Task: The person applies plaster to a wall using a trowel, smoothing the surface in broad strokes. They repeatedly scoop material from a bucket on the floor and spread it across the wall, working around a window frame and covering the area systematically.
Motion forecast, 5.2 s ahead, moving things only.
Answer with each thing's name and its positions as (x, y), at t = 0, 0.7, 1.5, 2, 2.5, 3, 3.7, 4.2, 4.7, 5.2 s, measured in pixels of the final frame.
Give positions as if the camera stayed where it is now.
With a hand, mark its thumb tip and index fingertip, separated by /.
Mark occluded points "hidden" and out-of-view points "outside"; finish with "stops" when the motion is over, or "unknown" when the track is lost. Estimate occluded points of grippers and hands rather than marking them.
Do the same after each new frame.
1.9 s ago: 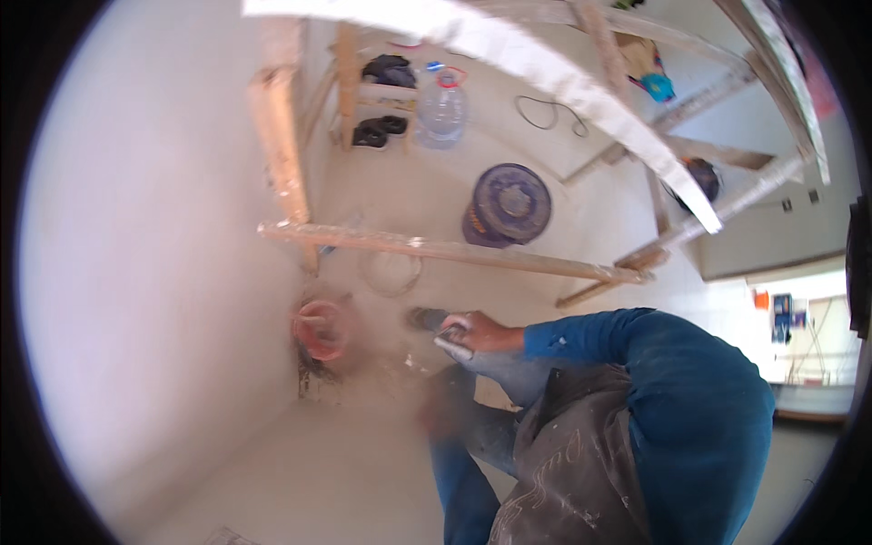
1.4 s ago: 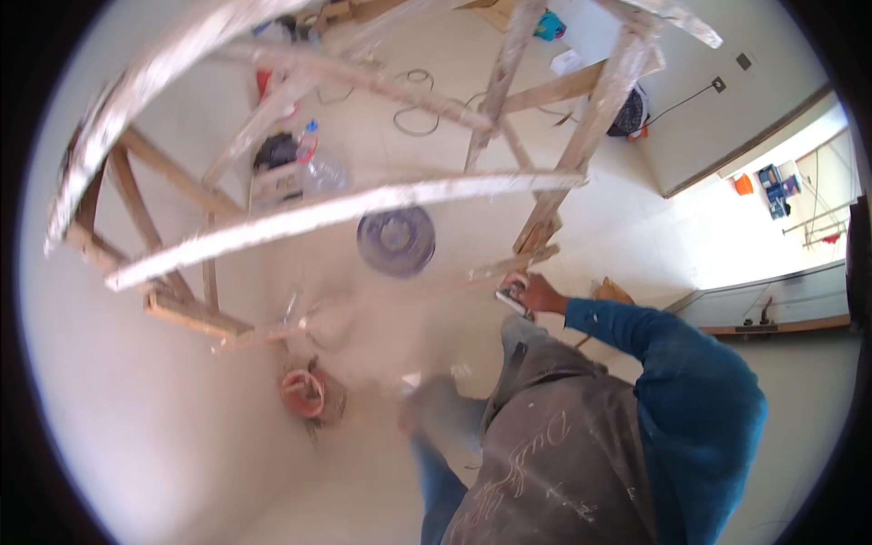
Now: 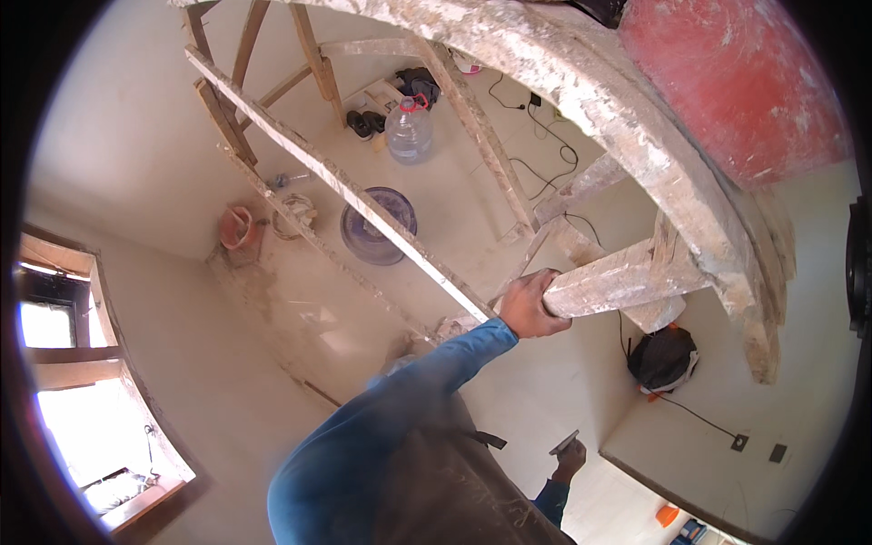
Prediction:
small plastering trowel: (564, 443) (484, 515) (464, 443) (378, 329) (365, 310) hidden hidden (257, 191) (209, 277) (205, 341)
wooden scaffold trestle: (456, 157) (471, 144) (501, 139) stops
left hand: (565, 315)/(560, 281) (584, 294)/(572, 249) (356, 330)/(347, 305) (189, 251)/(189, 248) (183, 171)/(182, 165) (231, 126)/(217, 121) (247, 112)/(234, 109) (234, 213)/(228, 212) (282, 343)/(292, 352) (296, 395)/(303, 400)
right hand: (573, 441)/(574, 440) (488, 501)/(495, 500) (464, 439)/(466, 441) (380, 325)/(387, 322) (363, 302)/(373, 303) (410, 302)/(414, 305) (348, 201)/(355, 201) (252, 186)/(255, 183) (206, 272)/(205, 272) (203, 339)/(202, 337)

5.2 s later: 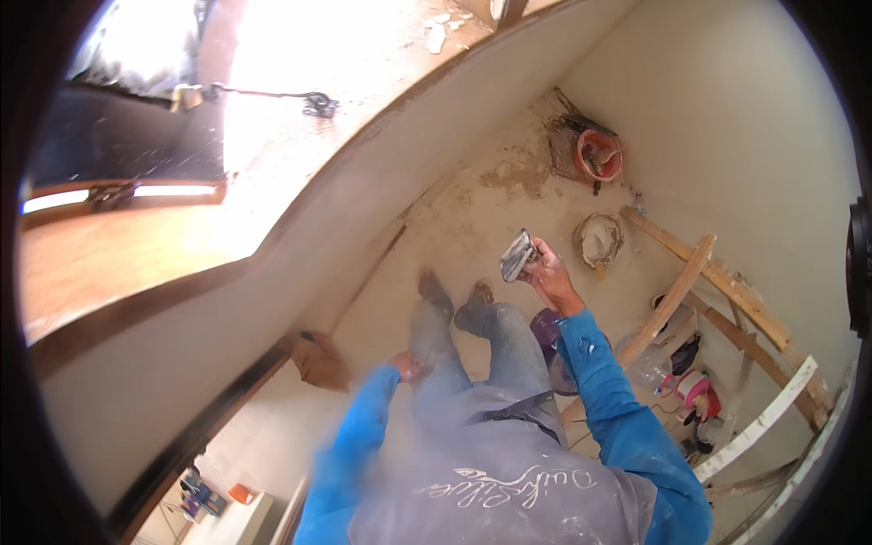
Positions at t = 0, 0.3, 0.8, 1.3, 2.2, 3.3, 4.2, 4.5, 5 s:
small plastering trowel: (516, 256) (490, 210) (470, 138) (461, 145) (438, 151) (438, 180) (417, 185) (424, 108) (455, 107)
left hand: (426, 363)/(418, 368) (340, 276)/(336, 280) (326, 260)/(314, 260) (326, 253)/(312, 256) (329, 253)/(315, 259) (328, 253)/(320, 261) stops
right hand: (524, 259)/(520, 242) (491, 215)/(493, 205) (472, 145)/(474, 136) (461, 157)/(463, 145) (446, 159)/(444, 148) (437, 184)/(441, 177) (425, 184)/(413, 183) (453, 121)/(441, 116) (467, 118)/(465, 113)

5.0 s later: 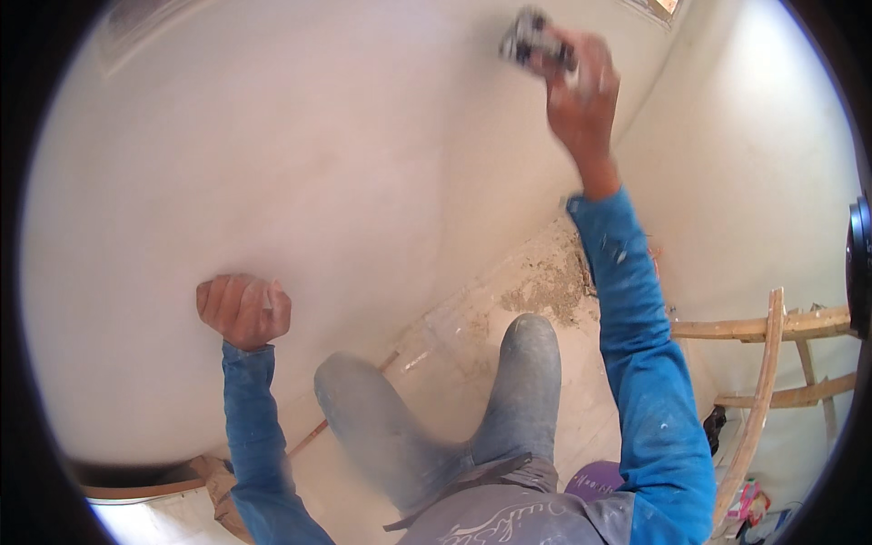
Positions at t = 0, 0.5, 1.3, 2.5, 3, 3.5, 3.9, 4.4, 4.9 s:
small plastering trowel: (533, 45) (455, 72) (438, 73) (470, 161) (453, 248) (449, 249) (382, 204) (470, 144) (479, 44)
left hand: (266, 281)/(258, 291) (268, 281)/(259, 289) (271, 280)/(264, 291) (161, 292)/(163, 311) (154, 295)/(156, 308) (161, 291)/(160, 300) (166, 289)/(165, 310) (160, 302)/(161, 318) (164, 306)/(166, 321)
right hand: (544, 73)/(547, 49) (499, 94)/(477, 68) (467, 89)/(445, 59) (496, 166)/(475, 154) (462, 250)/(445, 236) (460, 253)/(453, 240) (377, 204)/(402, 199) (474, 132)/(481, 145) (478, 40)/(507, 51)

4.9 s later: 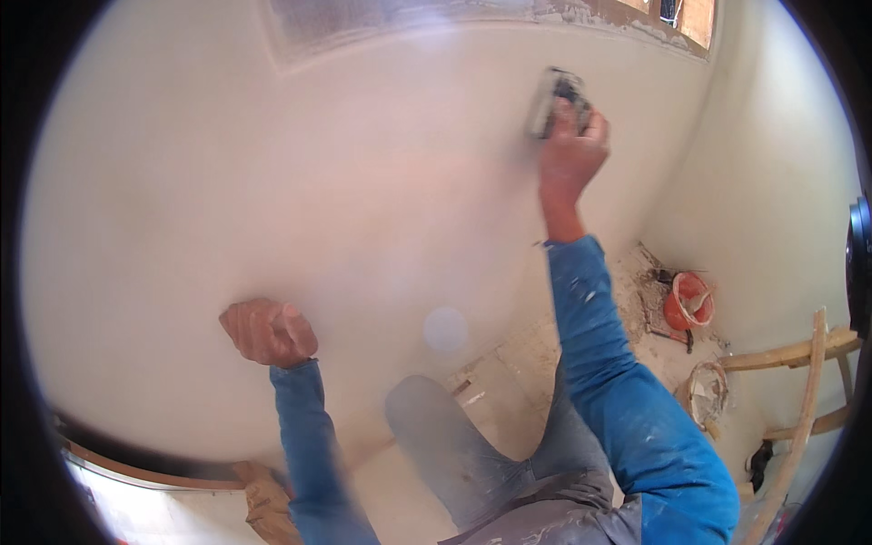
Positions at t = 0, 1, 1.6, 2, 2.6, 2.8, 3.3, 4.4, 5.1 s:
small plastering trowel: (560, 104) (576, 64) (486, 34) (547, 241) (541, 291) (578, 151) (529, 317) (676, 305) (692, 285)
left hand: (287, 300)/(280, 316) (280, 298)/(273, 313) (275, 295)/(268, 308) (269, 290)/(265, 303) (263, 288)/(252, 300) (261, 286)/(251, 302) (257, 288)/(242, 294) (449, 212)/(400, 203) (413, 243)/(366, 241)
right hand: (561, 100)/(581, 109) (569, 73)/(588, 73) (505, 65)/(488, 45) (555, 245)/(540, 234) (539, 295)/(531, 285) (589, 165)/(592, 151) (535, 328)/(531, 315) (678, 299)/(673, 296) (671, 309)/(670, 305)

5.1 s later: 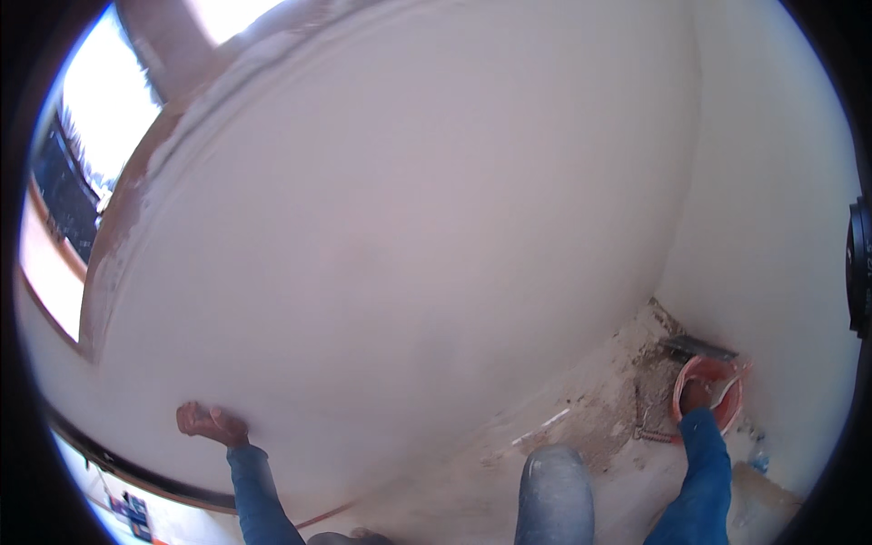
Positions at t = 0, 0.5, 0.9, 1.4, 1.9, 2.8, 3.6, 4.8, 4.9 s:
small plastering trowel: (705, 377) (718, 365) (545, 101) (521, 100) (541, 140) (552, 153) (420, 199) (507, 332) (490, 323)
right hand: (687, 392)/(688, 384) (708, 369)/(720, 354) (527, 106)/(552, 92) (532, 101)/(555, 98) (518, 130)/(540, 124) (543, 145)/(565, 146) (445, 230)/(464, 213) (479, 358)/(496, 356) (462, 360)/(479, 353)

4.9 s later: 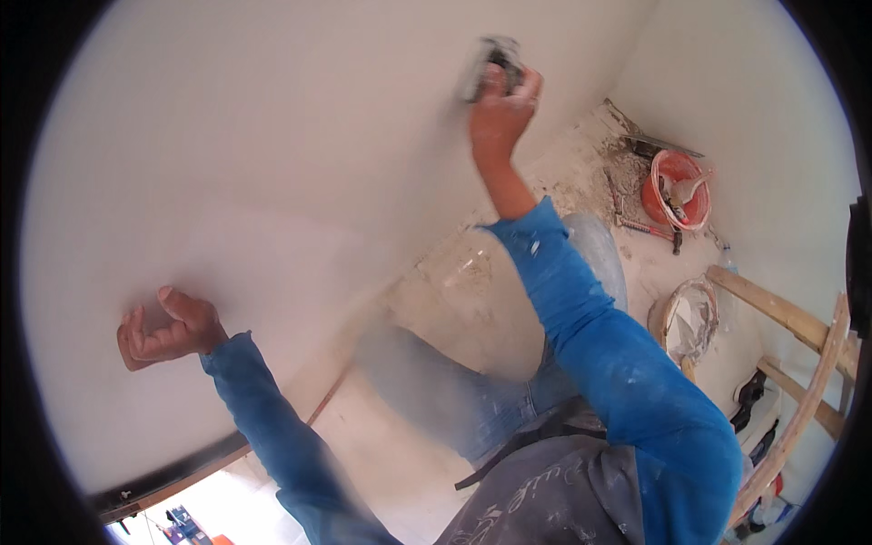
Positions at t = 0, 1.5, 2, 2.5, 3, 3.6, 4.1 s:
small plastering trowel: (493, 68) (265, 99) outside outside (100, 53) hidden hidden
right hand: (464, 115)/(482, 106) (317, 68)/(307, 16) outside unknown

